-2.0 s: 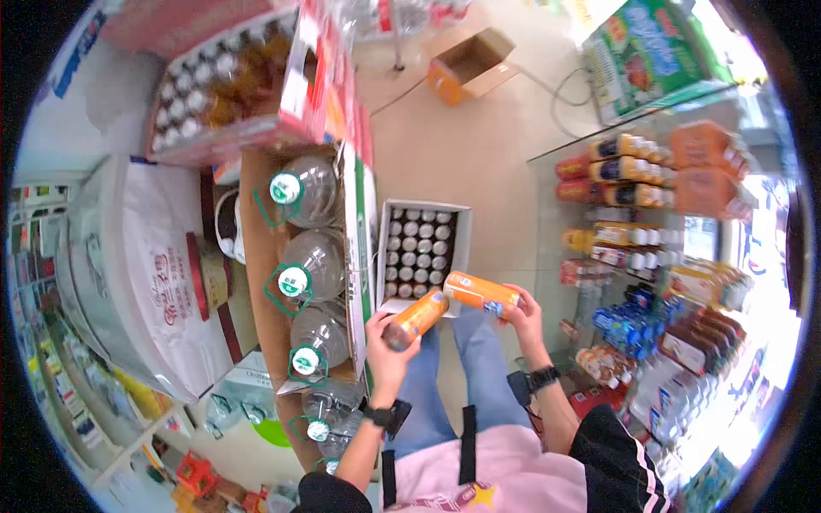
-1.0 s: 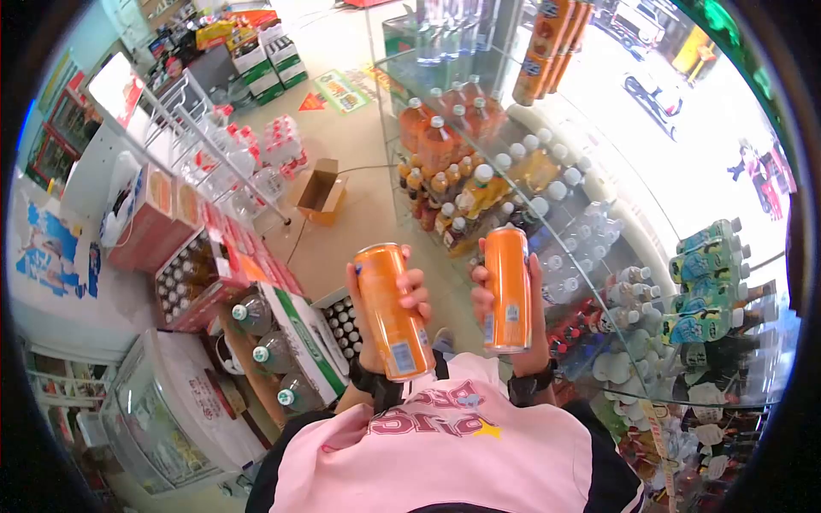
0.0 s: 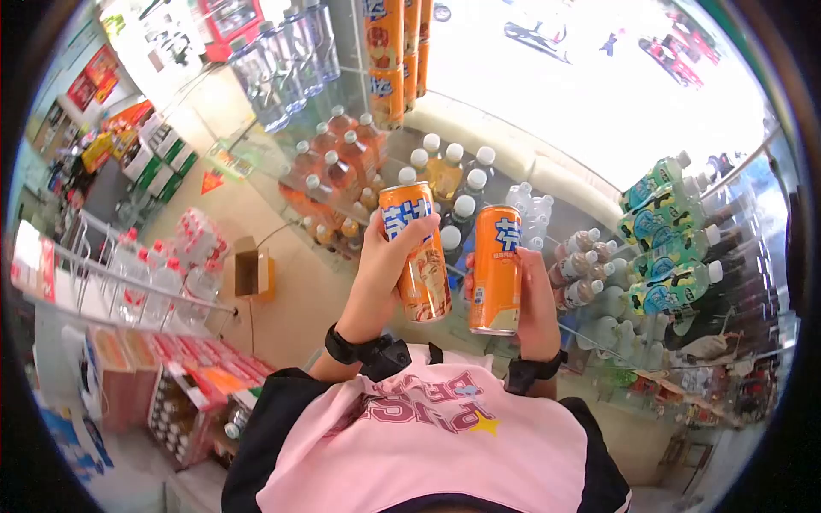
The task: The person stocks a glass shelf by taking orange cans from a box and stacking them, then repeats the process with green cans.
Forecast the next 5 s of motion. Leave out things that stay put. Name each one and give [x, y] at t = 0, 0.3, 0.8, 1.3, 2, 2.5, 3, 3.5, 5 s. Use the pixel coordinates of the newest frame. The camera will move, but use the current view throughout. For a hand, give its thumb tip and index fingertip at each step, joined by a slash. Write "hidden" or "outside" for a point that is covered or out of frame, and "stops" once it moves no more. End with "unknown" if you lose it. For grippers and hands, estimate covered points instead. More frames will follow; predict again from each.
orange Fanta can: [416, 251] [386, 181] [367, 123] [363, 107] [364, 109] [365, 110] [372, 128] [368, 118] [368, 119]
orange Fanta can: [495, 271] [455, 222] [421, 127] [390, 50] [364, 33] [370, 34] [367, 38] [361, 33] [361, 28]
left hand: [433, 218]/[419, 209] [409, 152]/[402, 140] [388, 138]/[367, 111] [380, 125]/[367, 97] [380, 116]/[357, 71] [380, 120]/[358, 72] [366, 153]/[364, 112] [369, 130]/[370, 104] [360, 125]/[365, 96]
right hand: [520, 249]/[479, 249] [480, 198]/[444, 198] [414, 110]/[445, 103] [373, 45]/[416, 35] [346, 31]/[391, 7] [354, 56]/[397, 30] [372, 65]/[392, 49] [343, 65]/[384, 46] [348, 64]/[389, 53]

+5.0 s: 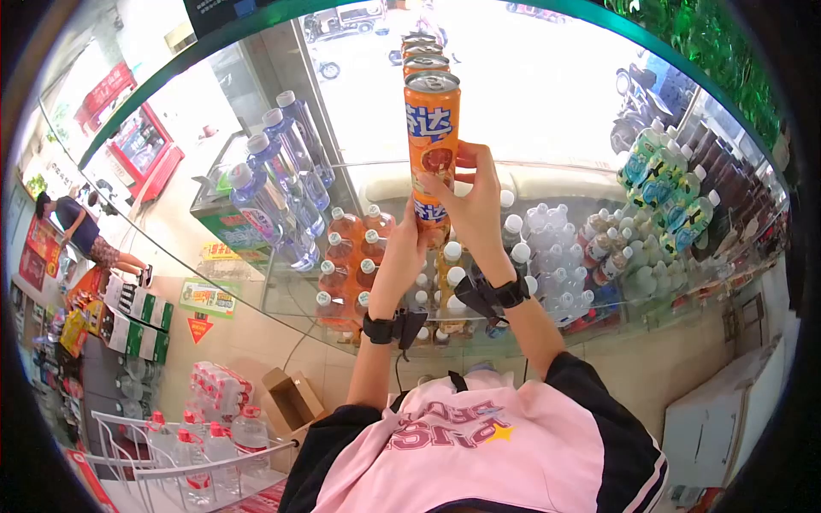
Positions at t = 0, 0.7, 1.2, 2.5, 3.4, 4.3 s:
left hand: [427, 230]/[416, 197] [430, 231]/[419, 195] [451, 251]/[419, 198] [441, 235]/[412, 199] [401, 157]/[429, 154] [406, 159]/[430, 153]
right hand: [424, 174]/[457, 149] [441, 173]/[461, 146] [479, 205]/[460, 186] [471, 202]/[453, 192] [457, 163]/[432, 160] [459, 160]/[432, 158]

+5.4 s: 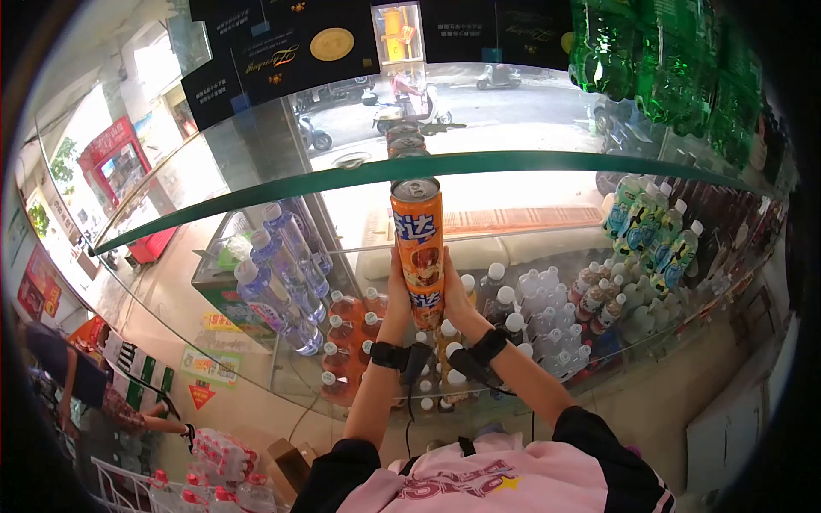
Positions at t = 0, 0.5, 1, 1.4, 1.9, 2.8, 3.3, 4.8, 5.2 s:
left hand: [393, 250]/[418, 241] [385, 251]/[396, 233] [383, 254]/[398, 246] [368, 260]/[378, 251] [439, 432]/[437, 421] outside outside [479, 507]/[479, 511] [483, 507]/[481, 510]
right hand: [444, 249]/[427, 241] [449, 248]/[428, 241] [496, 242]/[486, 232] [523, 307]/[514, 310] [589, 330]/[583, 338] [537, 444]/[532, 438] [511, 498]/[508, 496] [484, 499]/[486, 492] [482, 503]/[482, 495]

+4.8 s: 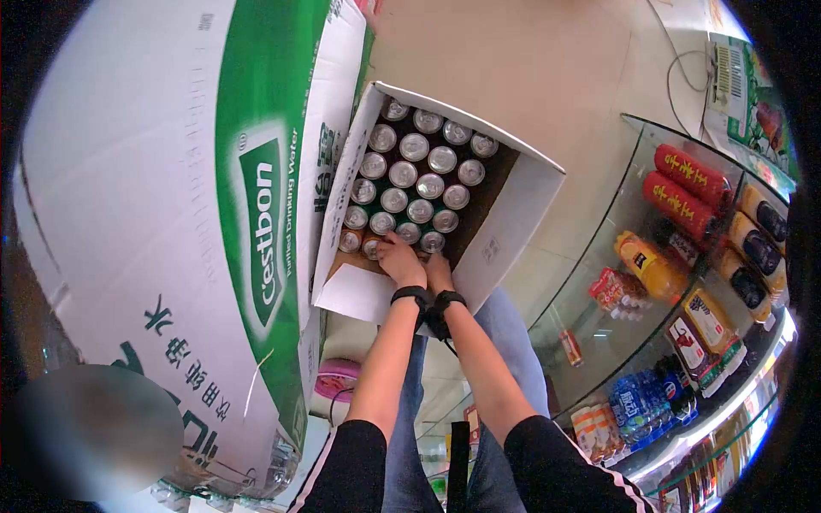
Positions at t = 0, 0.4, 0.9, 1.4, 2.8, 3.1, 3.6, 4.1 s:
orange Fanta can: hidden hidden hidden hidden [349, 284] [357, 281] [365, 324] hidden
orange Fanta can: hidden hidden hidden hidden [401, 257] [401, 248] [422, 297] hidden
left hand: [396, 243]/[387, 240] [394, 250]/[385, 242] [394, 251]/[386, 248] [395, 249]/[397, 252] [371, 289]/[350, 271] [373, 283]/[353, 263] [399, 336]/[364, 305] unknown
right hand: [412, 256]/[425, 257] [409, 257]/[425, 256] [415, 249]/[430, 249] [410, 264]/[417, 266] [396, 266]/[413, 270] [388, 241]/[406, 248] [422, 318]/[445, 302] unknown

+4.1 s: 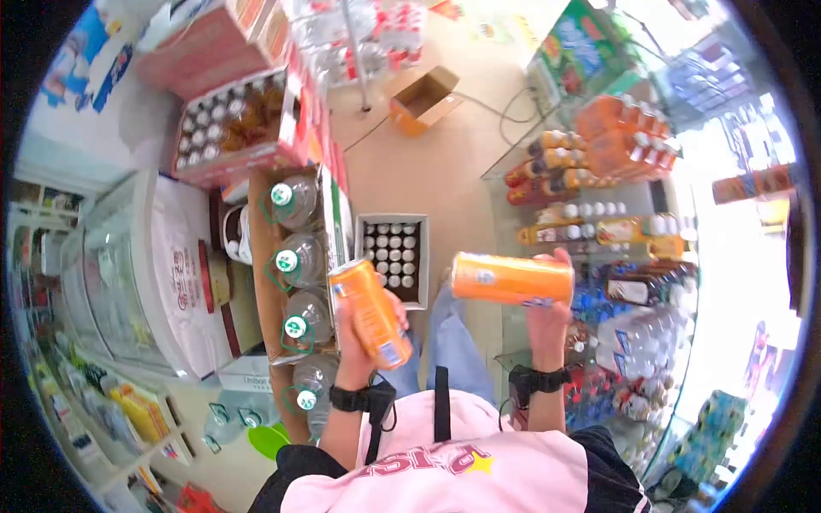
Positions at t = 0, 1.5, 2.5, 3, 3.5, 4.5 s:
orange Fanta can: [371, 314] [746, 284] [744, 187] [745, 185] [735, 185] [729, 190]
orange Fanta can: [512, 280] [739, 336] [751, 273] [789, 227] hidden [779, 186]
left hand: [332, 296]/[379, 278] [741, 258]/[732, 251] [734, 211]/[741, 182] [732, 208]/[747, 170] [731, 210]/[740, 174] [713, 204]/[728, 181]
right hand: [547, 295]/[555, 250] [752, 329]/[750, 306] [760, 283]/[756, 287] unknown

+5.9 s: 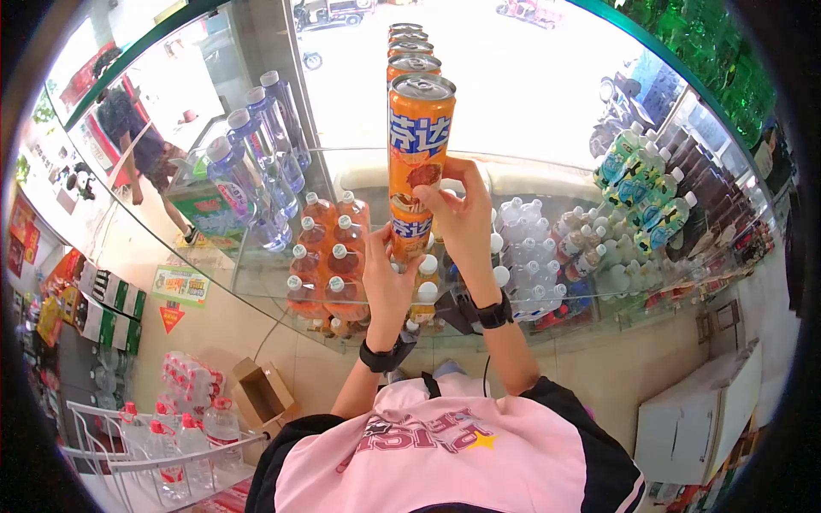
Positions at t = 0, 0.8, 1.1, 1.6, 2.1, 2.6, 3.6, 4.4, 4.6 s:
left hand: [419, 257]/[394, 230] [357, 441]/[359, 440] [375, 430]/[374, 426] [455, 451]/[450, 445] [571, 457]/[563, 451] [593, 484]/[580, 475] [577, 457]/[575, 448] [440, 453]/[439, 462] [440, 461]/[435, 468]
right hand: [417, 187]/[435, 165] [526, 448]/[521, 446] [529, 444]/[525, 442] [548, 391]/[545, 391] [566, 370]/[563, 371] [563, 393]/[562, 392] [376, 442]/[380, 441] [432, 446]/[434, 442] [443, 455]/[433, 456]

